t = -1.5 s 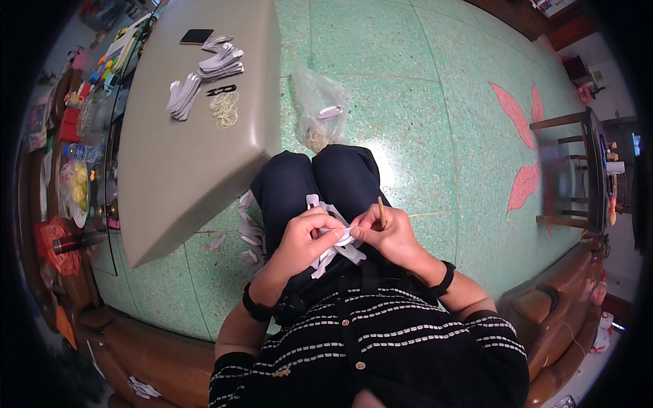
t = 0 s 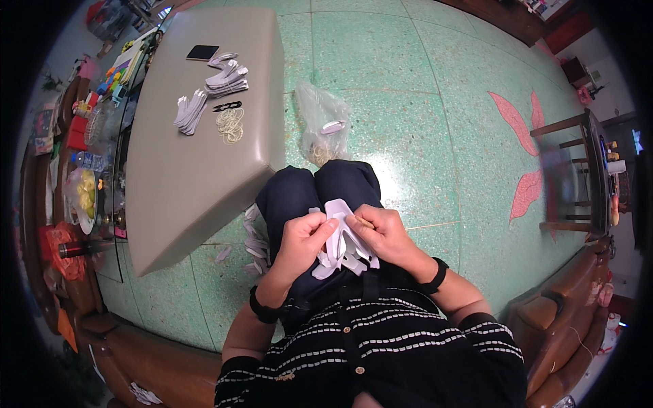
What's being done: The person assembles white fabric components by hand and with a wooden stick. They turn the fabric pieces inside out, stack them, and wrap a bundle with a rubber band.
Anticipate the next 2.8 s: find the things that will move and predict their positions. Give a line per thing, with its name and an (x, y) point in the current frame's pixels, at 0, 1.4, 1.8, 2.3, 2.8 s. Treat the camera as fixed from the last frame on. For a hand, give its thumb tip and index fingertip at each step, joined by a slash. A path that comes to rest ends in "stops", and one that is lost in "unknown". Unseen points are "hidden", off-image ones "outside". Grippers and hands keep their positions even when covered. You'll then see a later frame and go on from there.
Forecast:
white fabric piece: (340, 219) (349, 208) (352, 210) (354, 210) (351, 217)
thin wooden stick: (364, 221) (374, 202) (378, 206) stops
left hand: (332, 221)/(331, 234) (338, 220)/(332, 219) stops

